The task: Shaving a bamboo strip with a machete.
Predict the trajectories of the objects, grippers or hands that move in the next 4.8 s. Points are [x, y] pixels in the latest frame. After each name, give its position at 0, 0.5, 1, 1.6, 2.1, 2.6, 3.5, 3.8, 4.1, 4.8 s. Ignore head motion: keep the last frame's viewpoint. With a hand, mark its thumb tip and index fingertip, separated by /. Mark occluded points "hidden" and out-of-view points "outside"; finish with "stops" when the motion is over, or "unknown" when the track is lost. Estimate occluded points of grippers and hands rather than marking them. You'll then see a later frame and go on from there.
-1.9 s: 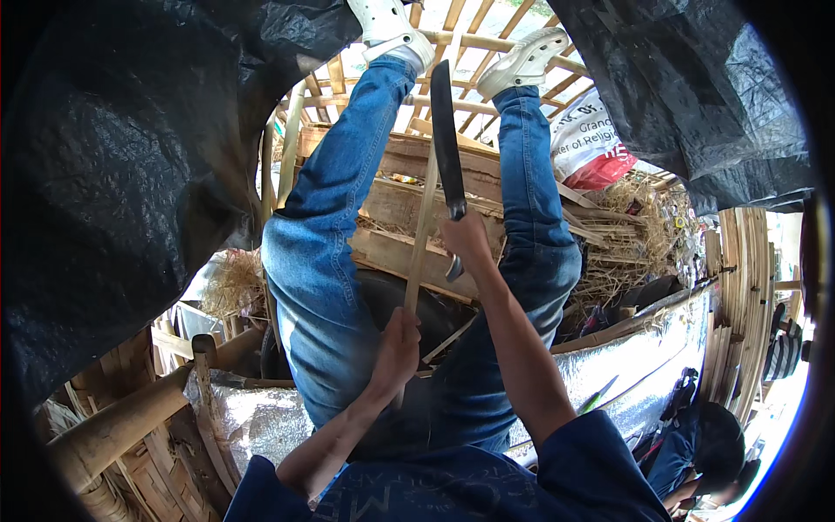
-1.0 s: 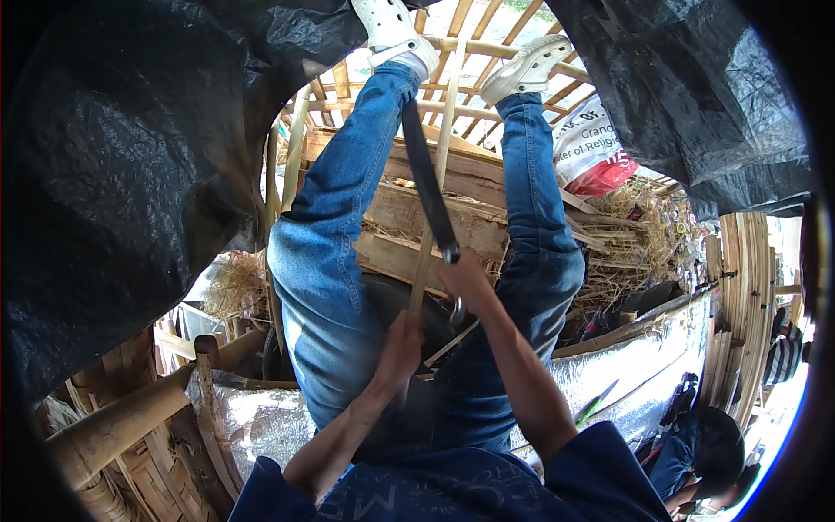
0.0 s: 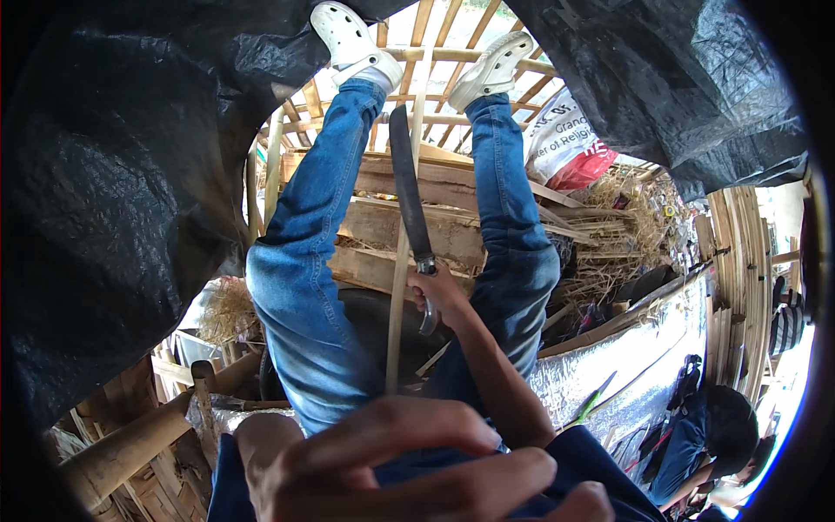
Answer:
machete with dark blade: [414, 211] [426, 210] [431, 217] [440, 257] [420, 264] [477, 232] [472, 172] [472, 172] [509, 184] [478, 186]
long thin bamboo strip: [403, 241] [415, 239] [410, 255] [419, 262] [405, 253] [406, 245] [405, 236] stops
left hand: outside/[518, 497] [398, 294]/[390, 269] [404, 308]/[407, 293] [418, 325]/[419, 312] [402, 330]/[411, 332] [411, 306]/[387, 277] [409, 313]/[393, 289] stops
right hand: [408, 279]/[414, 282] [420, 278]/[424, 283] [446, 271]/[450, 273] [490, 336]/[508, 324] [470, 334]/[482, 317] [490, 299]/[489, 305] [479, 201]/[467, 195] [482, 209]/[464, 196] [507, 219]/[490, 202] [489, 219]/[475, 211]

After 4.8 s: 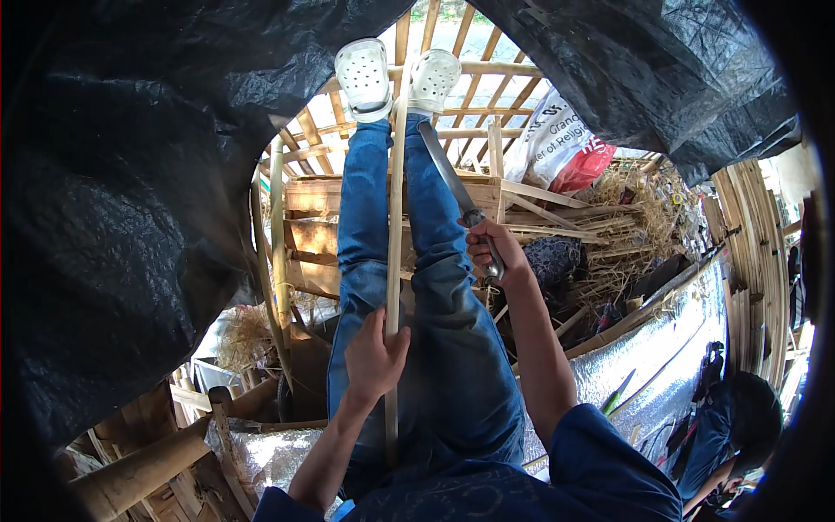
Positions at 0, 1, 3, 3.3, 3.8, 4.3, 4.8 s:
machete with dark blade: [461, 196] [492, 201] [459, 193] [459, 188] [495, 218] [382, 235] [353, 261]
left hand: [407, 330]/[388, 308] [404, 329]/[386, 309] [405, 329]/[389, 314] [404, 329]/[389, 314] [409, 315]/[369, 283] [420, 275]/[416, 275] [385, 293]/[385, 299]
right hand: [475, 227]/[462, 222] [499, 234]/[491, 227] [476, 210]/[453, 199] [476, 210]/[453, 199] [509, 261]/[504, 258] [405, 356]/[423, 281] [425, 179]/[424, 183]

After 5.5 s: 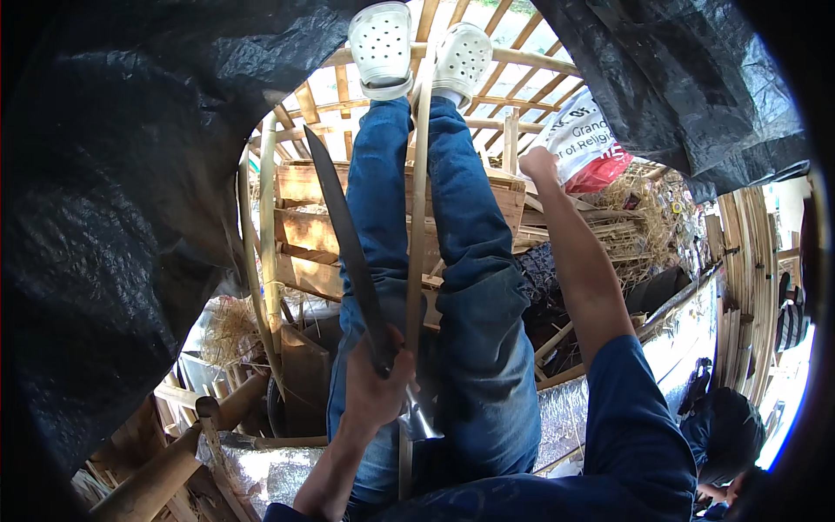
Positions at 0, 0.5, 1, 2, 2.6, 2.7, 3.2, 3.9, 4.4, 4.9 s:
machete with dark blade: [361, 281] [343, 286] [337, 293] [439, 381] [436, 364] [436, 362] [432, 334] [431, 313] [430, 305] [429, 287]
left hand: [395, 357]/[392, 343] [386, 359]/[381, 342] [386, 365]/[382, 354] [354, 355]/[333, 334] [349, 380]/[352, 360] [349, 377]/[352, 357] [350, 345]/[353, 326] [345, 328]/[348, 310] [342, 317]/[346, 299] [341, 301]/[343, 282]
right hand: [506, 151]/[515, 153] [439, 109]/[439, 115] [523, 182]/[525, 174] [510, 395]/[503, 367] [494, 379]/[515, 355] [492, 374]/[516, 354] [486, 349]/[504, 329] [485, 333]/[501, 311] [483, 326]/[506, 309] [479, 306]/[506, 294]

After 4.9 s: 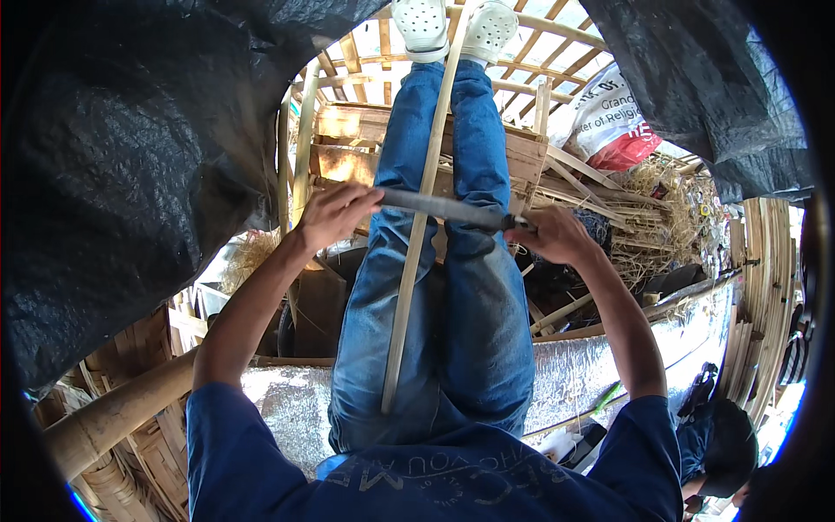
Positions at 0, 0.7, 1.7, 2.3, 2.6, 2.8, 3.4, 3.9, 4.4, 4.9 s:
machete with dark blade: [459, 211] [455, 244] [458, 202] [460, 194] [464, 133] [465, 172] [457, 195] [426, 350] [423, 370] [434, 345]
left hand: [375, 215]/[380, 194] [376, 240]/[381, 221] [379, 200]/[386, 182] [385, 187]/[389, 167] [395, 136]/[401, 118] [390, 169]/[397, 149] [376, 196]/[381, 176] [342, 354]/[343, 333] [344, 373]/[345, 354] [353, 350]/[357, 331]
right hand: [505, 238]/[533, 236] [507, 264]/[532, 258] [508, 227]/[538, 227] [508, 214]/[532, 210] [508, 164]/[529, 161] [511, 197]/[531, 196] [502, 219]/[525, 214] [485, 373]/[521, 360] [479, 398]/[517, 379] [496, 376]/[531, 357]

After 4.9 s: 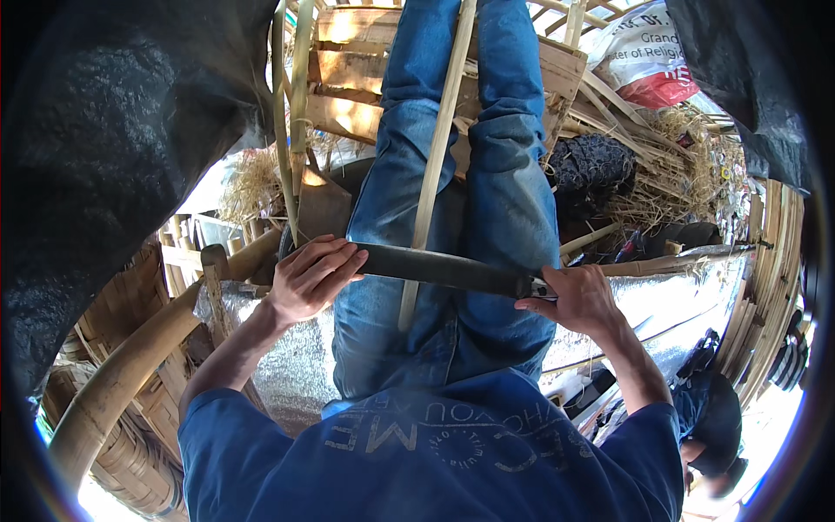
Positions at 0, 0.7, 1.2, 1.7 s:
machete with dark blade: [453, 271] [501, 213] [521, 216] [539, 212]
long thin bamboo strip: [440, 137] [457, 93] [484, 129] [526, 149]
left hand: [359, 277]/[364, 254] [404, 311]/[427, 306] [438, 334]/[462, 332] [476, 378]/[496, 385]
right hand: [519, 311]/[557, 292] [567, 305]/[574, 289] [573, 320]/[574, 302] [584, 331]/[577, 312]

